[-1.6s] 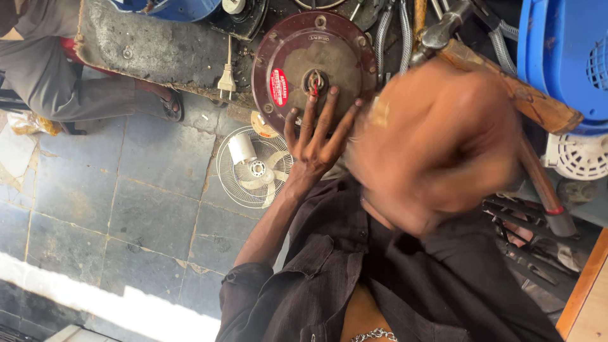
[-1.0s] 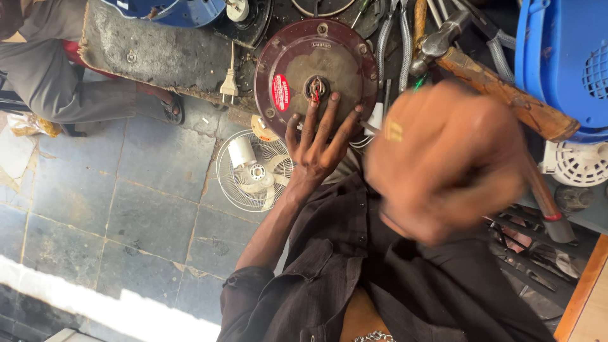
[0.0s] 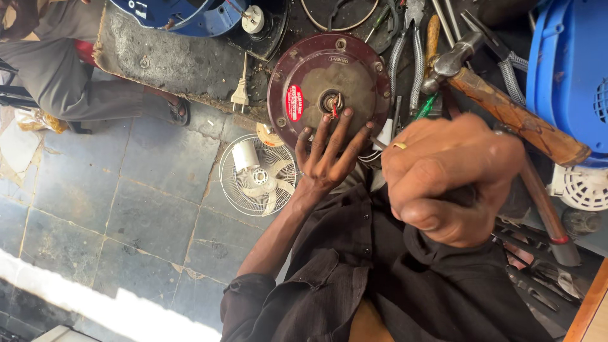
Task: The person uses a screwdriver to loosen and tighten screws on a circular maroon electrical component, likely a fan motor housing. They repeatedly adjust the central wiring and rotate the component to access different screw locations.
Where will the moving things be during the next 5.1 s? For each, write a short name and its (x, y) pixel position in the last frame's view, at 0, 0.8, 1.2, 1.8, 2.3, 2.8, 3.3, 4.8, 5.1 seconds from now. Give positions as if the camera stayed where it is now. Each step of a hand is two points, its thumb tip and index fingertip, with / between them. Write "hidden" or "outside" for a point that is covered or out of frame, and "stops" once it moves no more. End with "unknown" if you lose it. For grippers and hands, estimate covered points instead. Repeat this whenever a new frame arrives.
maroon round fan motor housing: (329, 94) (324, 92) (324, 86) (325, 93) (330, 89) (318, 97) (310, 105) (298, 73) (281, 76)
screwdriver with orange and black handle: (382, 146) (525, 18) (474, 30) (454, 37) stops
ball-peen hammer with light wooden handle: (503, 109) (503, 109) (503, 109) (503, 109) (503, 109) (506, 108) (513, 126) (575, 226) (433, 143)
left hand: (357, 134)/(368, 121) (314, 96)/(312, 62) (324, 89)/(324, 79) (330, 68)/(332, 104) (348, 87)/(338, 115) (336, 90)/(318, 33) (310, 74)/(315, 55) (291, 70)/(311, 56) (298, 70)/(320, 54)
right hand: (430, 208)/(416, 207) outside/(597, 26) (555, 11)/(538, 33) (334, 113)/(349, 66) (341, 120)/(355, 75) (466, 110)/(496, 83) (481, 127)/(505, 105) (474, 183)/(479, 155) (409, 167)/(415, 139)

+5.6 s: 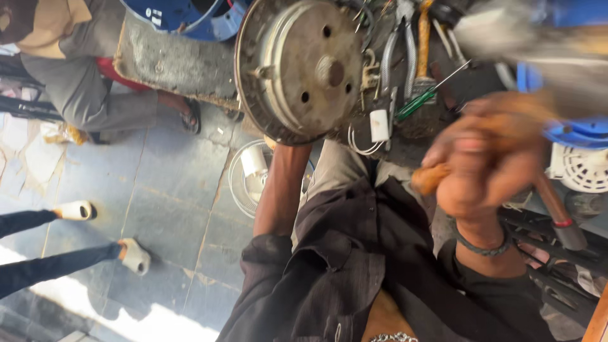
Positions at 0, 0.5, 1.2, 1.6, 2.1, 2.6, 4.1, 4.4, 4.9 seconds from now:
maroon round fan motor housing: (299, 68) (317, 70) (304, 79) (318, 82) (379, 85) (373, 91) (397, 113) (433, 126) (379, 132)
ball-peen hammer with light wooden handle: (508, 114) (481, 113) (457, 101) (459, 87) (462, 111) stops
left hand: (290, 66)/(309, 56) (294, 67)/(313, 58) (284, 74)/(306, 67) (281, 61)/(303, 45) (299, 83)/(320, 37) (310, 80)/(312, 69) (318, 8)/(309, 75) (373, 6)/(338, 79) outside/(375, 76)
right hand: (438, 134)/(442, 116) (412, 142)/(426, 134) (422, 117)/(449, 98) (408, 103)/(452, 38) (425, 102)/(408, 29) (426, 115)/(388, 80) (417, 111)/(405, 73) (392, 125)/(384, 89) (350, 136)/(346, 102)

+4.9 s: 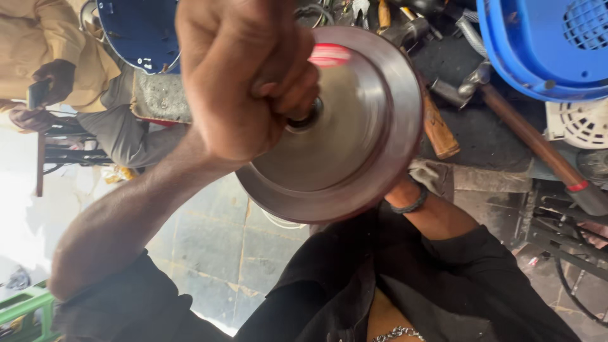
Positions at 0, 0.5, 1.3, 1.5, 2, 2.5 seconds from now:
maroon round fan motor housing: (325, 123) (325, 122) (267, 111) (249, 112) (279, 99) (274, 83)
left hand: outside/(256, 78) (240, 80)/(231, 101) (156, 74)/(152, 60) (124, 75)/(111, 52) (189, 65)/(220, 94) (245, 60)/(258, 85)
right hand: (320, 132)/(313, 99) (320, 141)/(312, 115) (309, 171)/(304, 152) (322, 147)/(319, 146) (360, 85)/(365, 80) (369, 74)/(378, 67)

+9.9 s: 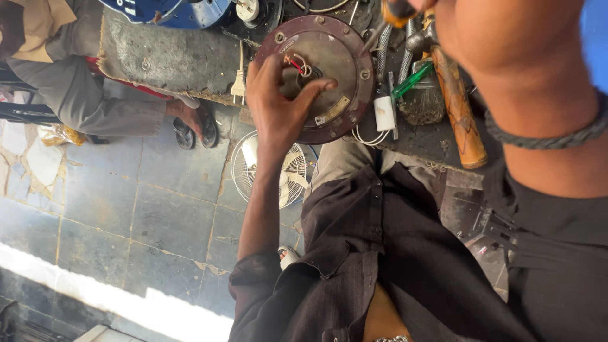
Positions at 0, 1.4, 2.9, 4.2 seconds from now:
screwdriver with orange and black handle: (395, 13) (411, 41) (370, 68) (394, 77)
left hand: (332, 82)/(296, 70) (332, 90)/(307, 84) (324, 91)/(322, 80) (341, 104)/(315, 68)
right hand: outside/(407, 17) outside/(448, 2) (404, 15)/(407, 47) (499, 49)/(443, 53)

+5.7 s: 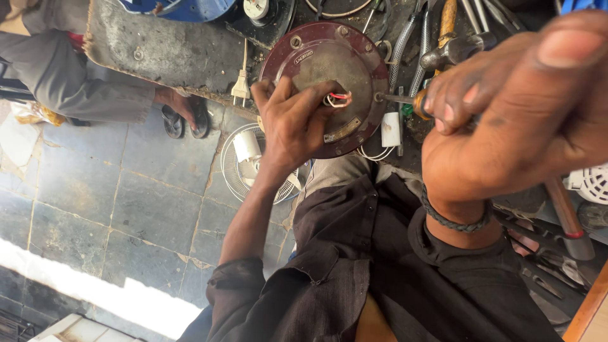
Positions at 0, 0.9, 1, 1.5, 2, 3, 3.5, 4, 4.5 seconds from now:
maroon round fan motor housing: (324, 90) (319, 99) (320, 98) (317, 97) (321, 99) (312, 99) (320, 100) (327, 106) (328, 101)
screwdriver with orange and black handle: (424, 104) (419, 110) (422, 109) (418, 111) (420, 116) (483, 147) (457, 149) (445, 138) (431, 137)
left hand: (329, 102)/(331, 83) (345, 111)/(317, 93) (341, 119)/(318, 75) (336, 104)/(323, 94) (329, 101)/(326, 90) (345, 86)/(343, 27) (355, 97)/(359, 32) (349, 81)/(324, 43) (347, 78)/(329, 47)
right hand: (552, 70)/(485, 79) (531, 40)/(472, 45) (528, 38)/(469, 44) (528, 58)/(459, 88) (518, 69)/(457, 97) outside/(580, 126) (603, 111)/(541, 125) (578, 85)/(515, 102) (560, 100)/(499, 100)

